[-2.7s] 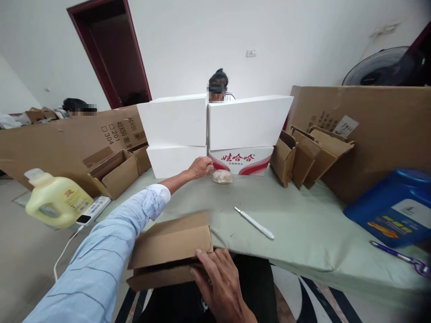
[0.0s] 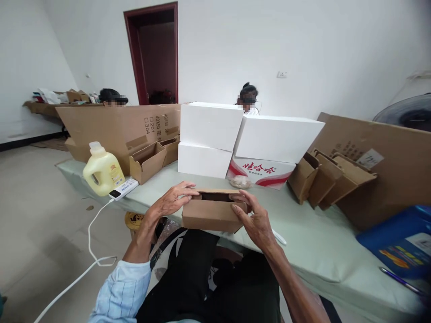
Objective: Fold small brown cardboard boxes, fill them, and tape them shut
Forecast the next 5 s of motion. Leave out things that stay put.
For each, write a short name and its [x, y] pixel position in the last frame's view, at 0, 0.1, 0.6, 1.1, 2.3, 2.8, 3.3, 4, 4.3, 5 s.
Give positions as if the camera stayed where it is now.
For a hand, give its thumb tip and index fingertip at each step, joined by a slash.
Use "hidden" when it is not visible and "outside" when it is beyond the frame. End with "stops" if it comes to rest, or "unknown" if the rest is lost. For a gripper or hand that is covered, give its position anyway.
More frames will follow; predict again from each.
small brown cardboard box: [212, 211] [211, 209] [212, 211] [210, 213] [214, 214] [213, 213] [209, 214] [207, 213] [222, 204] [355, 203]
left hand: [189, 197]/[199, 197] [190, 197]/[201, 190] [196, 207]/[202, 190] [198, 212]/[200, 203] [187, 225]/[186, 193] [183, 224]/[188, 196] [179, 220]/[189, 195] [179, 196]/[174, 191] [182, 193]/[176, 185] [190, 213]/[191, 213]
right hand: [234, 205]/[235, 193] [234, 209]/[233, 198] [232, 222]/[228, 216] [230, 227]/[228, 226] [240, 223]/[248, 211] [238, 222]/[261, 197] [236, 218]/[246, 199] [240, 227]/[242, 231] [257, 224]/[257, 226] [355, 238]/[348, 249]

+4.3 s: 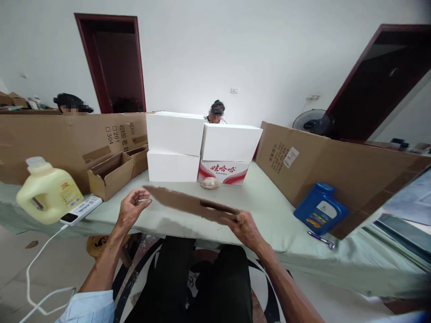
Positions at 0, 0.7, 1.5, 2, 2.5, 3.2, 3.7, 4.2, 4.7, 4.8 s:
small brown cardboard box: [192, 205] [285, 187] [265, 179] [255, 175] stops
small brown cardboard box: [110, 177] [110, 177] [110, 177] [110, 177] [115, 170] [144, 182] [185, 208] [186, 209] [192, 210] [192, 212]
left hand: [152, 200]/[145, 194] [164, 220]/[164, 220] [171, 221]/[171, 224] [163, 205]/[165, 203] [113, 179]/[102, 169] [133, 197]/[133, 199] [157, 220]/[157, 223] [156, 216]/[158, 198] [160, 237]/[172, 208] [161, 232]/[172, 208]
right hand: [222, 216]/[222, 218] [288, 213]/[286, 221] unknown

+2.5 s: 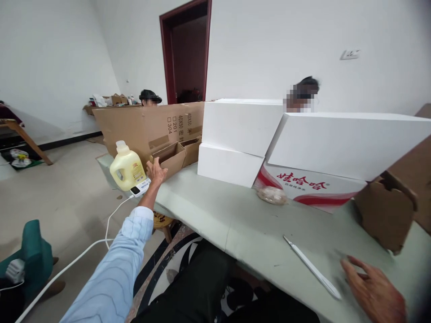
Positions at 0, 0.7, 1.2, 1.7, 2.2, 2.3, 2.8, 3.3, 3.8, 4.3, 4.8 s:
small brown cardboard box: [168, 161] [191, 179] [231, 223] [234, 229] [241, 228] [240, 231] [237, 239] [229, 239] [228, 230] [225, 227] [219, 226]
strip of clear tape: hidden hidden hidden hidden hidden hidden [227, 255] [227, 255] [227, 255] [227, 255] [209, 231]
left hand: [166, 169]/[159, 159] [178, 192]/[178, 194] [196, 228]/[196, 231] [196, 223]/[201, 204] [197, 243]/[215, 220] [198, 240]/[216, 220] [202, 218]/[214, 218] [202, 211]/[208, 211] [203, 225]/[209, 203] [201, 232]/[209, 207] [201, 229]/[209, 206]
right hand: [343, 255]/[343, 258] [287, 245]/[288, 240] [246, 253]/[266, 223] unknown

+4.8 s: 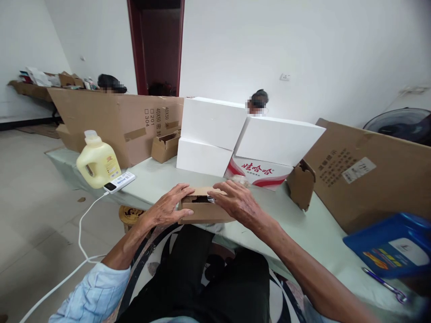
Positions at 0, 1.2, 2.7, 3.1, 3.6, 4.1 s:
small brown cardboard box: [205, 205] [208, 206] [207, 206] [199, 199] [201, 200] [205, 198]
strip of clear tape: [211, 198] [209, 195] [251, 172] [254, 172] [239, 178] hidden
left hand: [190, 210]/[196, 190] [192, 209]/[197, 187] [183, 219]/[195, 191] [181, 209]/[189, 184] [181, 209]/[192, 185] [183, 209]/[193, 183]
right hand: [218, 196]/[210, 195] [215, 190]/[208, 189] [251, 168]/[248, 174] [255, 171]/[253, 173] [238, 183]/[238, 182] [238, 188]/[242, 179]

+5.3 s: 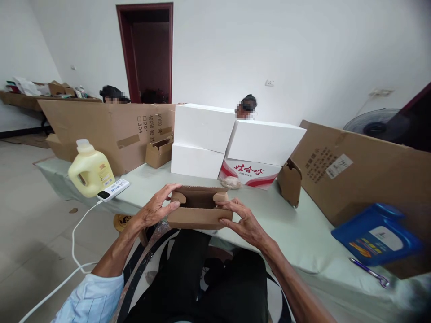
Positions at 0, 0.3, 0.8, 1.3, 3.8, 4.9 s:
small brown cardboard box: [199, 207] [198, 209] [202, 208] [204, 207] [288, 184] [288, 184]
left hand: [179, 201]/[184, 186] [181, 204]/[186, 187] [179, 223]/[185, 195] [174, 227]/[181, 193] [187, 194]/[188, 192] [160, 154]/[160, 153]
right hand: [219, 218]/[217, 210] [214, 223]/[207, 204] [220, 223]/[224, 199] [226, 216]/[234, 215] unknown

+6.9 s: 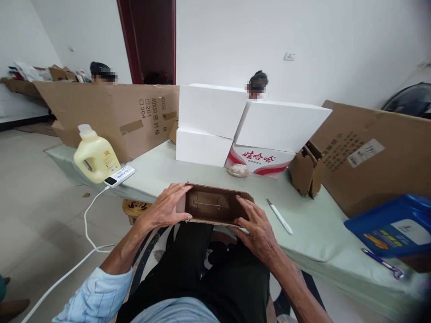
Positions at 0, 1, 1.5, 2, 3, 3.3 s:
small brown cardboard box: [215, 205] [211, 214] [213, 209] [212, 197] [206, 198] [205, 199]
white craft knife: [280, 217] [280, 217] [280, 217] [280, 217] [230, 199] [225, 199]
left hand: [189, 213]/[194, 187] [181, 220]/[187, 184] [193, 218]/[190, 174] [198, 208]/[192, 174] [194, 216]/[189, 195] [194, 219]/[192, 196]
right hand: [233, 224]/[235, 225] [234, 196]/[231, 203] [220, 190]/[222, 197] unknown

